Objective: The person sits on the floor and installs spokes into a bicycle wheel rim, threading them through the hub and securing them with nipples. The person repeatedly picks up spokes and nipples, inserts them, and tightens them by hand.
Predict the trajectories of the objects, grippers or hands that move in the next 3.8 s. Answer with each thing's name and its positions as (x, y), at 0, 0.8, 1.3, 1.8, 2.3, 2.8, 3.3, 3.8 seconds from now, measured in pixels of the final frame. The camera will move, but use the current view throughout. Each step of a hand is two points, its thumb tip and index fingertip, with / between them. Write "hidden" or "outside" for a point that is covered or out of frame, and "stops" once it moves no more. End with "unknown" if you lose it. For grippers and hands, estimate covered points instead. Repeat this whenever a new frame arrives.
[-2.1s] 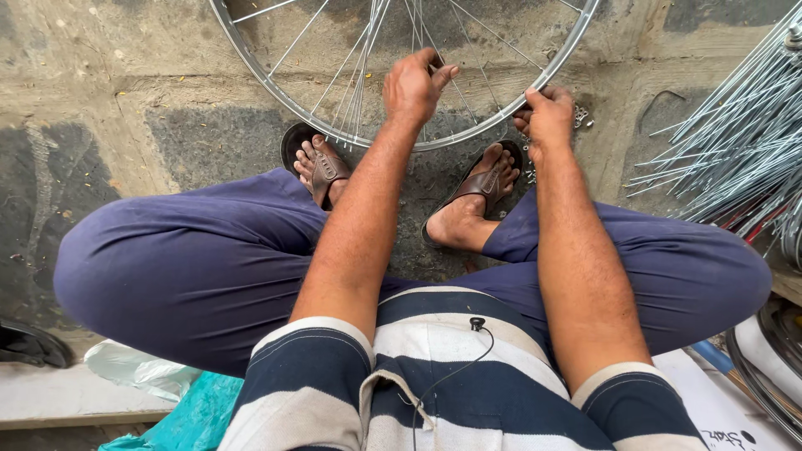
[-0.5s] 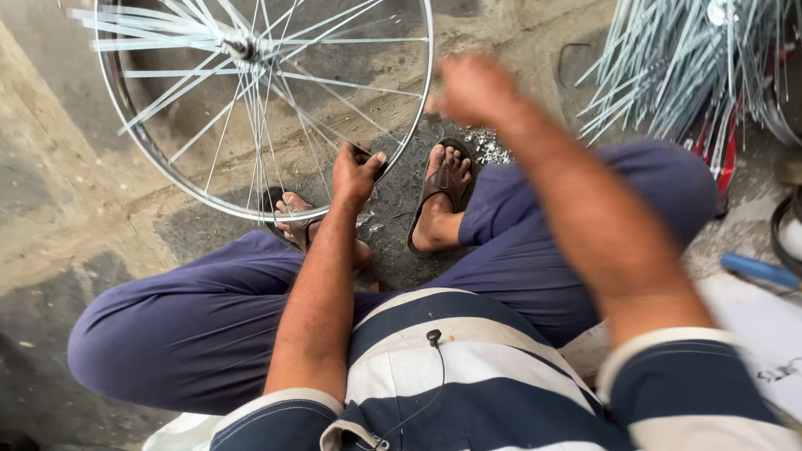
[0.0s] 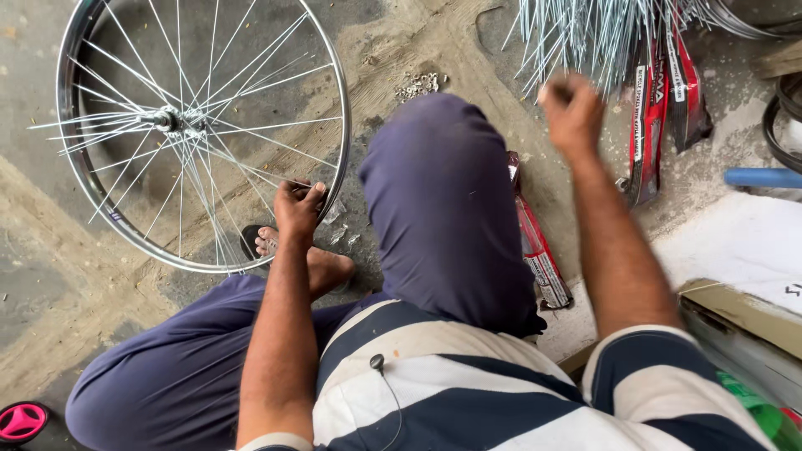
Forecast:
silver spoked bicycle wheel: (198, 123) (210, 108) (202, 103) (207, 99) (167, 97) (167, 93) (176, 81) (189, 104)
left hand: (321, 185)/(307, 184) (332, 174)/(322, 173) (344, 165)/(332, 162) (344, 157)/(334, 154) (313, 140)/(313, 130) (321, 124)/(328, 121) (333, 122)/(339, 114) (322, 127)/(321, 126)
right hand: (547, 87)/(549, 87) (478, 115)/(484, 113) (428, 65)/(433, 62) (405, 46)/(410, 42) (298, 111)/(307, 99) (311, 142)/(319, 131) (316, 134)/(322, 119) (343, 140)/(338, 130)

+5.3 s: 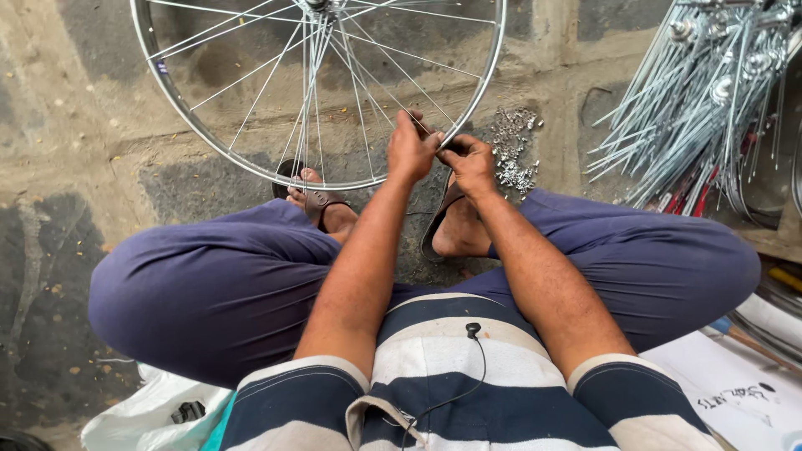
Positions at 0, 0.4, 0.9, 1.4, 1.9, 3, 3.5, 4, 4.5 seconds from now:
left hand: (436, 136)/(415, 119) (435, 141)/(416, 121) (435, 140)/(415, 115) (435, 140)/(410, 113) (429, 136)/(406, 121) (439, 131)/(433, 136) (455, 114)/(455, 114) (458, 125)/(458, 120) (455, 112)/(455, 110)
right hand: (440, 152)/(441, 144) (439, 156)/(441, 145) (439, 153)/(439, 146) (438, 157)/(442, 143) (437, 151)/(438, 148) (441, 156)/(442, 144) (509, 144)/(515, 142) (499, 145)/(502, 141) (468, 114)/(467, 107)

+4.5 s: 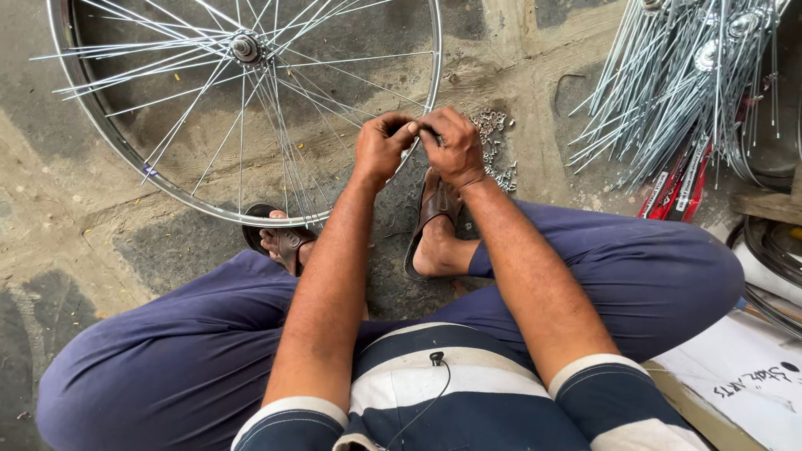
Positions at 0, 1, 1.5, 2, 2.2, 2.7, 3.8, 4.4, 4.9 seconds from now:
silver spoked bicycle wheel: (247, 53) (266, 45) (254, 51) (246, 57) (242, 62) (260, 60) (264, 60) (252, 52) (248, 57)
left hand: (416, 126)/(416, 123) (394, 123)/(393, 111) (400, 130)/(399, 117) (387, 137)/(362, 134) (385, 137)/(367, 136) (394, 145)/(383, 139) (401, 139)/(398, 129) (400, 147)/(401, 132) (392, 142)/(399, 138)
right hand: (428, 127)/(427, 120) (429, 113)/(425, 107) (408, 126)/(411, 115) (412, 129)/(413, 120) (410, 136)/(412, 127) (411, 167)/(411, 160) (408, 154)/(406, 151) (416, 160)/(417, 147) (477, 144)/(480, 137)

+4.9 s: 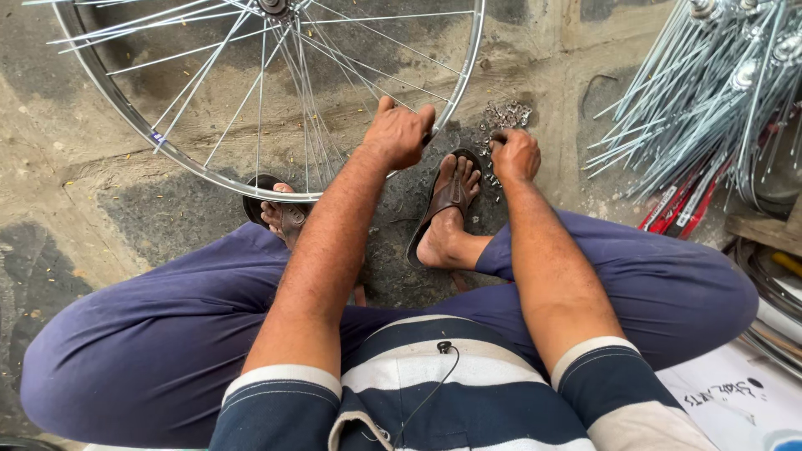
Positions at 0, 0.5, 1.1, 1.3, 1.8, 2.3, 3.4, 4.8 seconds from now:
silver spoked bicycle wheel: (273, 20) (272, 22) (296, 21) (292, 20) (283, 21) (281, 13) (302, 21) (293, 22)
left hand: (414, 133)/(423, 129) (418, 133)/(425, 131) (428, 137)/(438, 128) (431, 129)/(439, 126) (310, 71)/(303, 72) (290, 80)/(286, 77) (260, 39)/(254, 20) (405, 145)/(389, 139)
right hand: (493, 143)/(498, 136) (532, 136)/(529, 127) (511, 146)/(516, 144) (512, 147)/(515, 145) (518, 107)/(517, 107) (446, 113)/(447, 113) (394, 182)/(391, 178) (428, 159)/(427, 151)

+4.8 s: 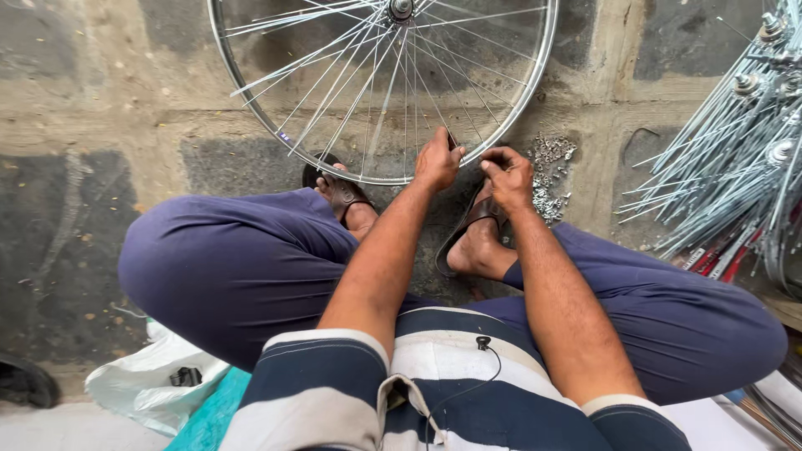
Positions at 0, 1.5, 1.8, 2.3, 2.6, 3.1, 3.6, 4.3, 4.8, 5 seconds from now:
silver spoked bicycle wheel: (393, 20) (383, 32) (391, 31) (393, 24) (391, 20) (391, 19) (388, 28) stops
left hand: (463, 147)/(448, 140) (461, 136)/(449, 133) (463, 135)/(450, 134) (470, 167)/(466, 156) (468, 166)/(463, 154) (468, 154)/(465, 154) stops
right hand: (482, 163)/(482, 155) (472, 163)/(483, 159) (475, 159)/(471, 158) (470, 165)/(468, 162) (468, 169)/(465, 164) (496, 173)/(500, 163) (555, 167)/(560, 167) (581, 171)/(586, 165) (563, 180)/(570, 174) (563, 178)/(564, 180)

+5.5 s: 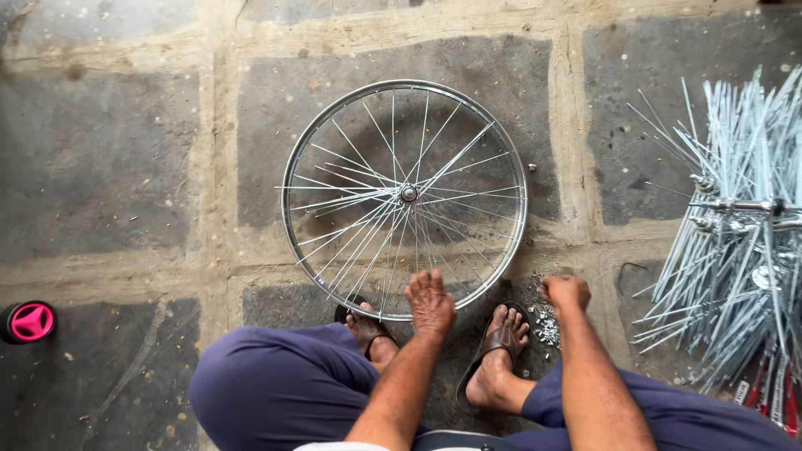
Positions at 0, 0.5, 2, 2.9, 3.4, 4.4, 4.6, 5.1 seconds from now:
silver spoked bicycle wheel: (406, 197) (392, 192) (382, 211) (386, 216) (382, 217) (388, 212) (391, 199) (397, 204)
left hand: (447, 296)/(435, 273) (435, 296)/(425, 289) (468, 285)/(448, 269) (458, 292)/(445, 284) (461, 288)/(452, 284) (468, 291)/(459, 283) (470, 292)/(459, 280) (467, 292)/(467, 285)
right hand: (544, 275)/(544, 278) (512, 266)/(512, 265) (485, 298)/(488, 294) (480, 300)/(481, 296) (469, 315)/(471, 308) (480, 307)/(490, 302) (479, 303)/(489, 298) (489, 306)/(493, 301)

